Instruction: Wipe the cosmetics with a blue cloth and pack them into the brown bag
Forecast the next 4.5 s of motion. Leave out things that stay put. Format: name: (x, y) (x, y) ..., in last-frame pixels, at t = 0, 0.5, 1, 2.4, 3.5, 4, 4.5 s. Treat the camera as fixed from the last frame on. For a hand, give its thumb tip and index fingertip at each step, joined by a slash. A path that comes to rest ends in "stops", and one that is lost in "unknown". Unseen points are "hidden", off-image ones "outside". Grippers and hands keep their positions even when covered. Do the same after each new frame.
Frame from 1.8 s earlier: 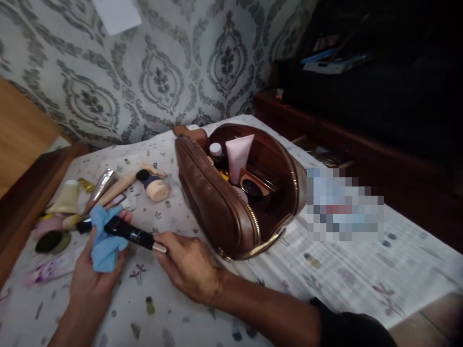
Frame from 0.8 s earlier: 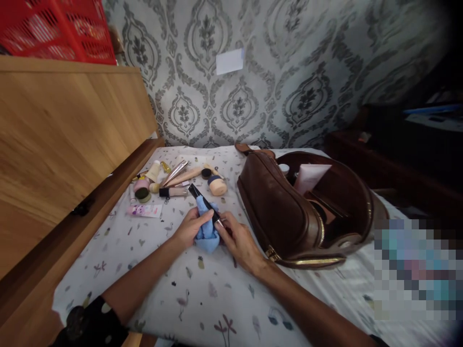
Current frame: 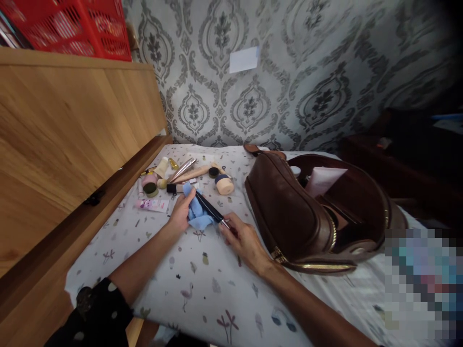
blue cloth: (197, 212) (191, 211) (192, 214) (208, 211) (205, 212) (201, 207) (204, 211)
black tube with silver cap: (211, 209) (210, 210) (209, 210) (222, 212) (221, 213) (217, 206) (220, 212)
left hand: (197, 187)/(198, 194) (197, 190)/(187, 203) (197, 190)/(189, 203) (213, 215)/(211, 213) (215, 221)/(204, 218) (214, 216)/(199, 215) (215, 220)/(202, 217)
right hand: (221, 225)/(221, 227) (225, 220)/(222, 214) (224, 222)/(222, 214) (235, 210)/(235, 211) (235, 214)/(236, 199) (234, 210)/(238, 202) (233, 210)/(236, 201)

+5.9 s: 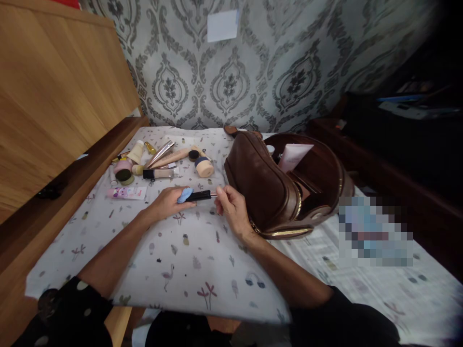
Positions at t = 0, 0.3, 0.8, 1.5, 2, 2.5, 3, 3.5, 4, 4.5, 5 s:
blue cloth: (184, 195) (183, 193) (182, 193) (182, 194) (180, 193) (180, 192) (183, 197) (192, 201) (191, 203) (184, 198) (171, 192)
left hand: (195, 203)/(183, 201) (194, 200)/(181, 200) (193, 201)/(179, 200) (191, 199)/(188, 195) (188, 196)/(185, 190) (188, 196)/(185, 191) (190, 196)/(187, 192) (198, 202)/(192, 197) (201, 205)/(194, 203) (193, 192)/(183, 202) (181, 180)/(176, 190)
right hand: (217, 187)/(219, 201) (215, 189)/(215, 178) (217, 187)/(217, 180) (215, 190)/(217, 179) (214, 189)/(214, 184) (211, 193)/(212, 185) (213, 190)/(215, 198) (208, 193)/(216, 207) (205, 199)/(204, 199) (211, 196)/(208, 193) (207, 199)/(206, 193)

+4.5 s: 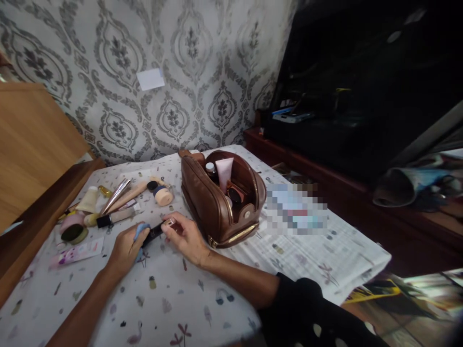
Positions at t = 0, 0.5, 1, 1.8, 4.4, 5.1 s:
blue cloth: (141, 236) (127, 234) (125, 230) (99, 231) (137, 251) (135, 247)
black tube with silver cap: (155, 231) (147, 231) (153, 234) (149, 233) hidden (148, 225)
beige foundation bottle with black cap: (116, 217) (116, 217) (122, 217) (121, 223) (152, 229) (160, 239)
left hand: (148, 227)/(141, 241) (136, 218)/(134, 230) (131, 218)/(130, 219) (98, 213)/(106, 218) (139, 216)/(146, 230) (142, 219)/(139, 234)
right hand: (160, 227)/(161, 223) (163, 229)/(161, 223) (169, 236)/(163, 225) (169, 237)/(161, 231) (151, 253)/(151, 224) (153, 246)/(153, 231)

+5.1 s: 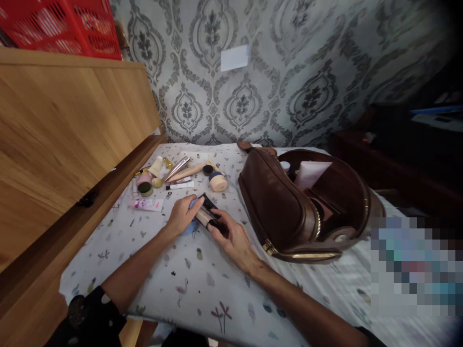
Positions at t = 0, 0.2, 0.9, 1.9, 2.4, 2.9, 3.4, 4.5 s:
blue cloth: (192, 219) (186, 220) hidden (200, 213) (191, 232) (195, 237) (200, 245) (196, 230)
beige foundation bottle with black cap: (209, 221) (212, 218) (218, 220) (211, 223) (208, 219) (210, 224) (213, 229) (210, 223)
left hand: (203, 197)/(196, 209) (201, 198)/(191, 210) (215, 213)/(220, 213) (209, 207)/(211, 201) (203, 201)/(207, 198) (204, 198)/(207, 203) (211, 210)/(219, 212) (196, 192)/(202, 197)
right hand: (210, 225)/(209, 212) (213, 218)/(215, 208) (209, 226)/(212, 213) (206, 234)/(208, 213) (206, 229)/(204, 211) (205, 231)/(209, 221) (200, 238)/(204, 227) (203, 232)/(205, 213)

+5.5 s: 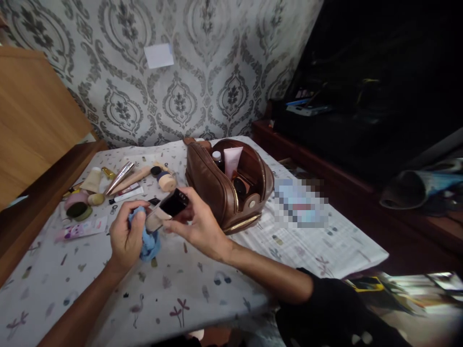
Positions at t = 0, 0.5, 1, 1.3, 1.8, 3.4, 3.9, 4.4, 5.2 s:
blue cloth: (147, 238) (185, 239) hidden hidden hidden (237, 226) (229, 234) (160, 219) (86, 203)
beige foundation bottle with black cap: (166, 209) (231, 186) (255, 176) (266, 180) (252, 186) (243, 186) stops
cream tube with white cap: (92, 180) (92, 180) (92, 180) (92, 180) (92, 180) (92, 180) (92, 180) (91, 177) (97, 172)
left hand: (143, 210)/(148, 206) (206, 209)/(206, 196) (250, 225)/(244, 212) (236, 229)/(251, 211) (233, 229)/(256, 211) (228, 230)/(251, 213) (235, 237)/(244, 209) (99, 181)/(98, 176) (93, 176)/(89, 183)
right hand: (155, 227)/(170, 199) (233, 195)/(237, 177) (261, 178)/(255, 169) (270, 187)/(260, 182) (253, 192)/(246, 192) (265, 191)/(262, 196) (259, 194)/(259, 205) (272, 233)/(253, 229) (184, 248)/(175, 244)

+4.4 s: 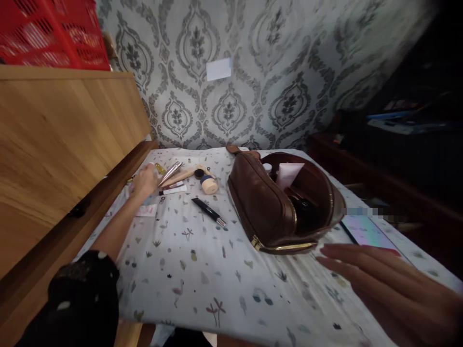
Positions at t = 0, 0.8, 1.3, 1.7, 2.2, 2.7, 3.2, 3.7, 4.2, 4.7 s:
blue cloth: (207, 220) (147, 191) (182, 244) (193, 239) (187, 242) (184, 238) (187, 242) (180, 231) (183, 240) (186, 246)
cream tube with white cap: (150, 170) (156, 166) (210, 218) (208, 239) (201, 234) (201, 226) (205, 229) (195, 222) (200, 228) (199, 222)
left hand: (158, 175)/(156, 170) (155, 170)/(151, 175) (200, 219)/(196, 220) (208, 206)/(205, 217) (206, 209)/(200, 215) (195, 199)/(197, 203) (199, 204)/(200, 207) (182, 193)/(186, 205) (191, 198)/(194, 204) (204, 211)/(198, 204)
right hand: (348, 271)/(315, 258) (229, 254)/(219, 247) (204, 216)/(202, 215) (191, 239)/(198, 231) (190, 250)/(195, 225) (194, 241)/(197, 221) (200, 230)/(202, 215) (200, 234)/(202, 216) (197, 235)/(200, 221) (200, 230)/(203, 217)

